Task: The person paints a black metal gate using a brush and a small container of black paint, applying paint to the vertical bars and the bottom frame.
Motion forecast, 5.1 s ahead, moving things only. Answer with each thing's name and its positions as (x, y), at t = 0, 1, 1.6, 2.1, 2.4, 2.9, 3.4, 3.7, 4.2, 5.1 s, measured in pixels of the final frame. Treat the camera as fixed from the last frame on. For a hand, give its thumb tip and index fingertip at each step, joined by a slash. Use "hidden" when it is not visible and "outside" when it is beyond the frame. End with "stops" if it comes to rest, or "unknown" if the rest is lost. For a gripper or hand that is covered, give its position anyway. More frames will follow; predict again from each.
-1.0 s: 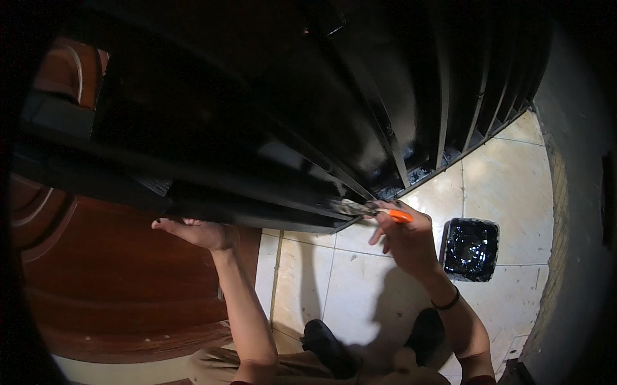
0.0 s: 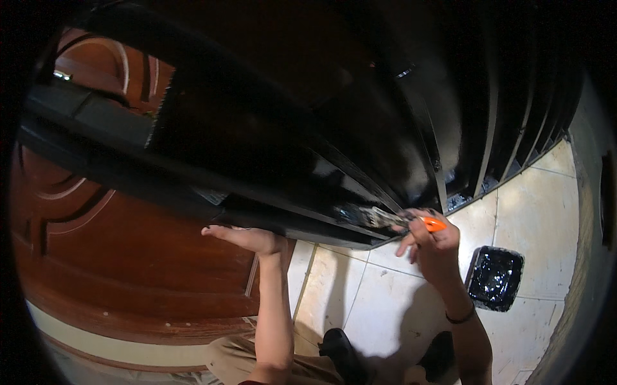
paintbrush with orange handle: (395, 220) (386, 205) (398, 239) (405, 242) (415, 244) (414, 243) (410, 246) (420, 250) (418, 249) (354, 259)
left hand: (209, 232)/(206, 209) (197, 236)/(211, 196) (193, 239)/(211, 192) (195, 240)/(213, 189) (196, 238)/(209, 188) (194, 239)/(206, 191) (195, 238)/(207, 189) (195, 235)/(209, 187) (193, 234)/(208, 191) (222, 229)/(210, 226)
right hand: (416, 218)/(404, 218) (403, 219)/(388, 212) (402, 253)/(408, 234) (410, 252)/(414, 242) (415, 254)/(416, 246) (411, 255)/(419, 243) (416, 253)/(415, 247) (431, 250)/(423, 251) (429, 253)/(421, 252) (366, 288)/(364, 266)

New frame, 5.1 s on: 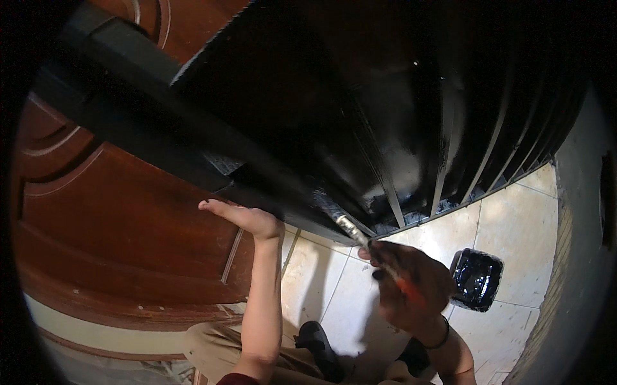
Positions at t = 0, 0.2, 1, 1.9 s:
paintbrush with orange handle: (364, 242) (348, 245) (368, 264) (380, 210)
left hand: (214, 202)/(198, 200) (214, 204)/(208, 199) (239, 199)/(223, 196) (214, 215)/(216, 188)
right hand: (374, 272)/(375, 249) (362, 286)/(359, 260) (368, 292)/(372, 266) (396, 256)/(395, 217)

